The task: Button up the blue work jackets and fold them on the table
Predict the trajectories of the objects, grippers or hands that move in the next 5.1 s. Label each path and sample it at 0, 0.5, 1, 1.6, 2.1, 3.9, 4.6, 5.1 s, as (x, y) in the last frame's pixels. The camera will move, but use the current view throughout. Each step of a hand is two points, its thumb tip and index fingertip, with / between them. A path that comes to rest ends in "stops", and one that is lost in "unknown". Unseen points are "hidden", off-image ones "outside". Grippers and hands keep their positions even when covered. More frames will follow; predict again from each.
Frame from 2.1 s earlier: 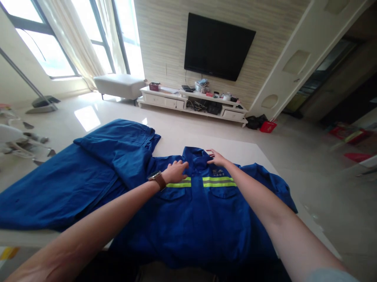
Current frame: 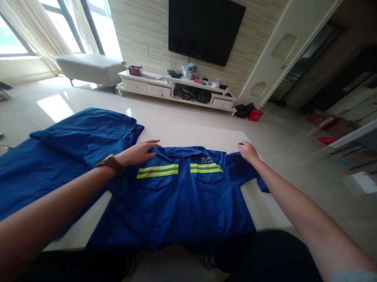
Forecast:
dark blue work jacket with reflective stripes: (184, 196) (182, 194) (182, 194) (181, 195) (184, 199) (178, 202) stops
left hand: (159, 153)/(162, 147) (140, 170)/(147, 164) (139, 169)/(144, 167) (142, 171)/(145, 168) (138, 169)/(143, 167) (107, 160)/(91, 148) unknown
right hand: (238, 146)/(237, 145) (263, 189)/(267, 186) (262, 183)/(266, 181) (343, 179)/(332, 182) (343, 115)/(329, 123) (279, 221)/(276, 208) (282, 220)/(280, 219) (284, 221)/(282, 220)

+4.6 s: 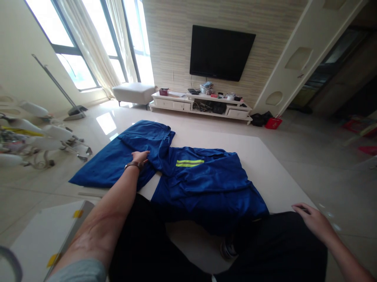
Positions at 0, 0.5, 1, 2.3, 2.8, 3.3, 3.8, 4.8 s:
dark blue work jacket with reflective stripes: (204, 185) (205, 186) hidden (202, 186) (204, 184) (204, 183) (202, 177) (204, 177)
right hand: (294, 206)/(293, 208) (296, 206)/(296, 209) (296, 206)/(296, 208) (235, 196)/(237, 193) (240, 198)/(234, 180) (248, 214)/(231, 184) (238, 186)/(225, 165) (249, 221)/(239, 203)

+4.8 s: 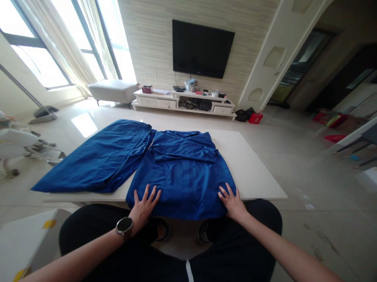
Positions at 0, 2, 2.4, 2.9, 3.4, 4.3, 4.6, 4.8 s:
dark blue work jacket with reflective stripes: (184, 172) (181, 167) (180, 166) (180, 165) (195, 180) (235, 154) (236, 149) (235, 147)
right hand: (226, 209)/(217, 194) (217, 151)/(223, 149) (218, 158)/(220, 160) (199, 180)/(195, 170) (200, 205)/(192, 184) (230, 161)/(232, 154) (231, 156)/(233, 149) (232, 152)/(233, 147)

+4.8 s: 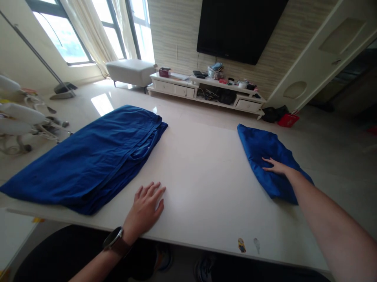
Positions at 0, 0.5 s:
left hand: (160, 201)/(165, 190) (100, 198)/(114, 181)
right hand: (262, 168)/(263, 159) (309, 199)/(302, 195)

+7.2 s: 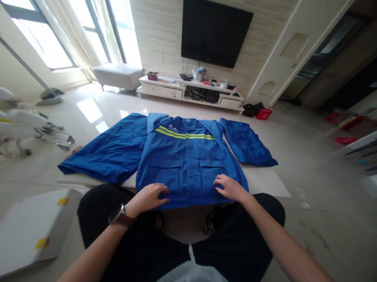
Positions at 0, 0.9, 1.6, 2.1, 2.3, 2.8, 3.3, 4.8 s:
left hand: (168, 200)/(168, 196) (192, 187)/(191, 181) (191, 179)/(194, 181) (192, 181)/(193, 183) (194, 181)/(194, 184) (196, 183)/(192, 187) (195, 186)/(198, 186) (194, 185)/(197, 186)
right hand: (217, 187)/(214, 186) (194, 174)/(199, 174) (198, 171)/(198, 175) (195, 179)/(195, 180) stops

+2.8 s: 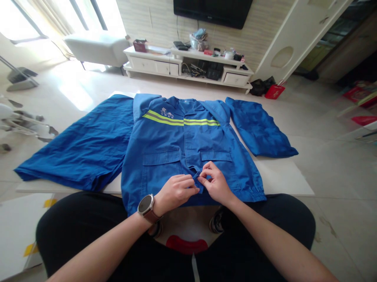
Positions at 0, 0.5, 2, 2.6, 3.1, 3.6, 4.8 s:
left hand: (198, 189)/(194, 193) (198, 192)/(201, 192) (196, 191)/(200, 192) (195, 188)/(198, 192) (199, 188)/(199, 188) (197, 189)/(202, 187) (196, 183)/(195, 177)

